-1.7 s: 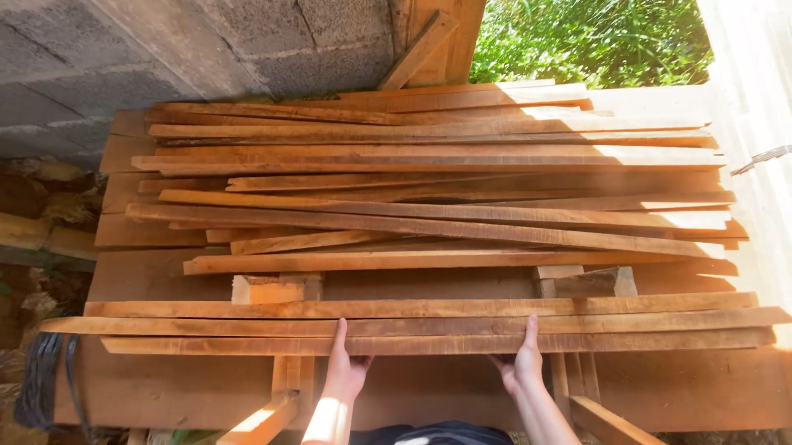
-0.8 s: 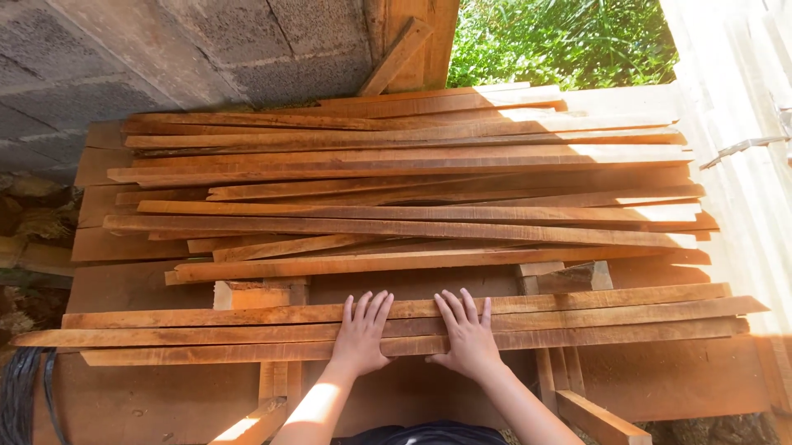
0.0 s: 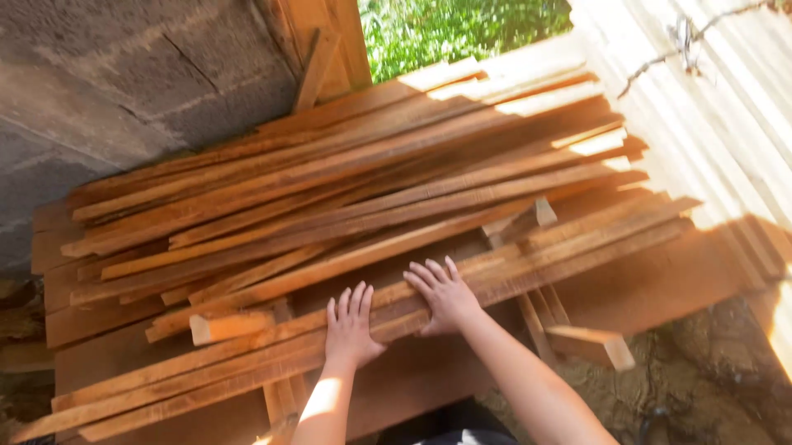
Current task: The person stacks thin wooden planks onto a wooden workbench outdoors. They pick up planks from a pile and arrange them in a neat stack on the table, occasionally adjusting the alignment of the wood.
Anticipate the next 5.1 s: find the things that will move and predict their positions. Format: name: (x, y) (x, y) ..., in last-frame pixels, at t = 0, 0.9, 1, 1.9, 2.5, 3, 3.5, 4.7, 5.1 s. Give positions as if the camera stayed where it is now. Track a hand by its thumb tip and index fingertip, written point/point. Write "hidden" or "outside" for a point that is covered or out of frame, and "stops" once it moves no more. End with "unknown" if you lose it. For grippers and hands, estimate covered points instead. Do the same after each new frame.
thin wooden plank with pointed end: (377, 316) (377, 316) (377, 316) (377, 316) (440, 301) (480, 293) (472, 291) stops
left hand: (386, 346)/(367, 288) (489, 294)/(454, 262) (497, 296)/(461, 269) (585, 267)/(544, 253) (587, 288)/(567, 233) (593, 281)/(564, 227) (563, 292)/(564, 233) (556, 300)/(554, 234) (566, 298)/(554, 235)
right hand: (420, 336)/(407, 274) (579, 263)/(586, 233) (591, 271)/(589, 238) (675, 245)/(689, 228) (660, 240)/(658, 230) (666, 231)/(666, 223) (638, 239)/(634, 230) (629, 242)/(629, 224) (650, 226)/(634, 220)

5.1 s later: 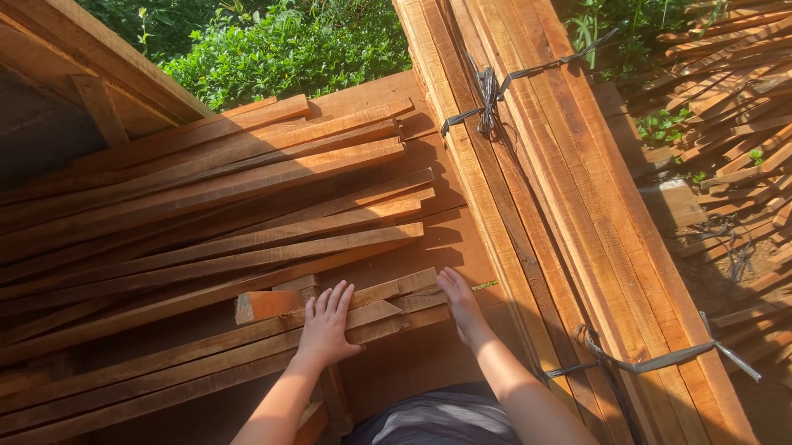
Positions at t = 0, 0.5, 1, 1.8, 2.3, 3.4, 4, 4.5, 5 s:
thin light-brown wooden plank: (223, 341) (223, 341) (223, 341) (223, 341) (224, 330) (207, 332) (217, 332) stops
thin reddish-brown wooden plank: (225, 377) (208, 382) (219, 376) (221, 371) (210, 372) stops
right hand: (432, 286)/(442, 271) (421, 301)/(397, 300) (429, 295)/(414, 290) (438, 307)/(450, 285) (451, 290)/(454, 274) (434, 276)/(435, 280) (448, 262)/(438, 271) (462, 279)/(449, 279) (412, 331)/(407, 320)

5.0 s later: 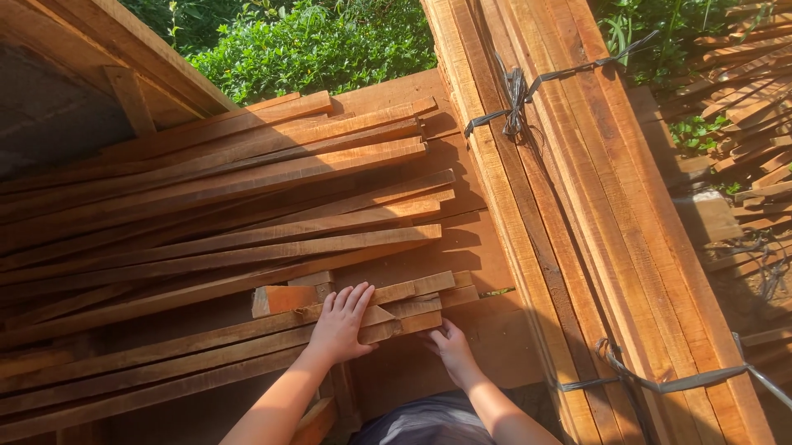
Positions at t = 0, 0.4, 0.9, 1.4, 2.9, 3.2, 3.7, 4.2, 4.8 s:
thin reddish-brown wooden plank: (226, 373) (242, 372) (247, 372) (240, 370) stops
left hand: (372, 346)/(369, 286) (376, 350)/(369, 287) (375, 350)/(370, 286) (373, 345)/(369, 286) (380, 349)/(373, 283) (388, 347)/(380, 282) stops
right hand: (430, 331)/(424, 320) (465, 326)/(459, 314) (472, 334)/(475, 309) (461, 316)/(475, 287) (449, 287)/(447, 269) (471, 281)/(468, 262) (475, 246)/(458, 252) (463, 259)/(448, 267) (457, 267)/(453, 268)

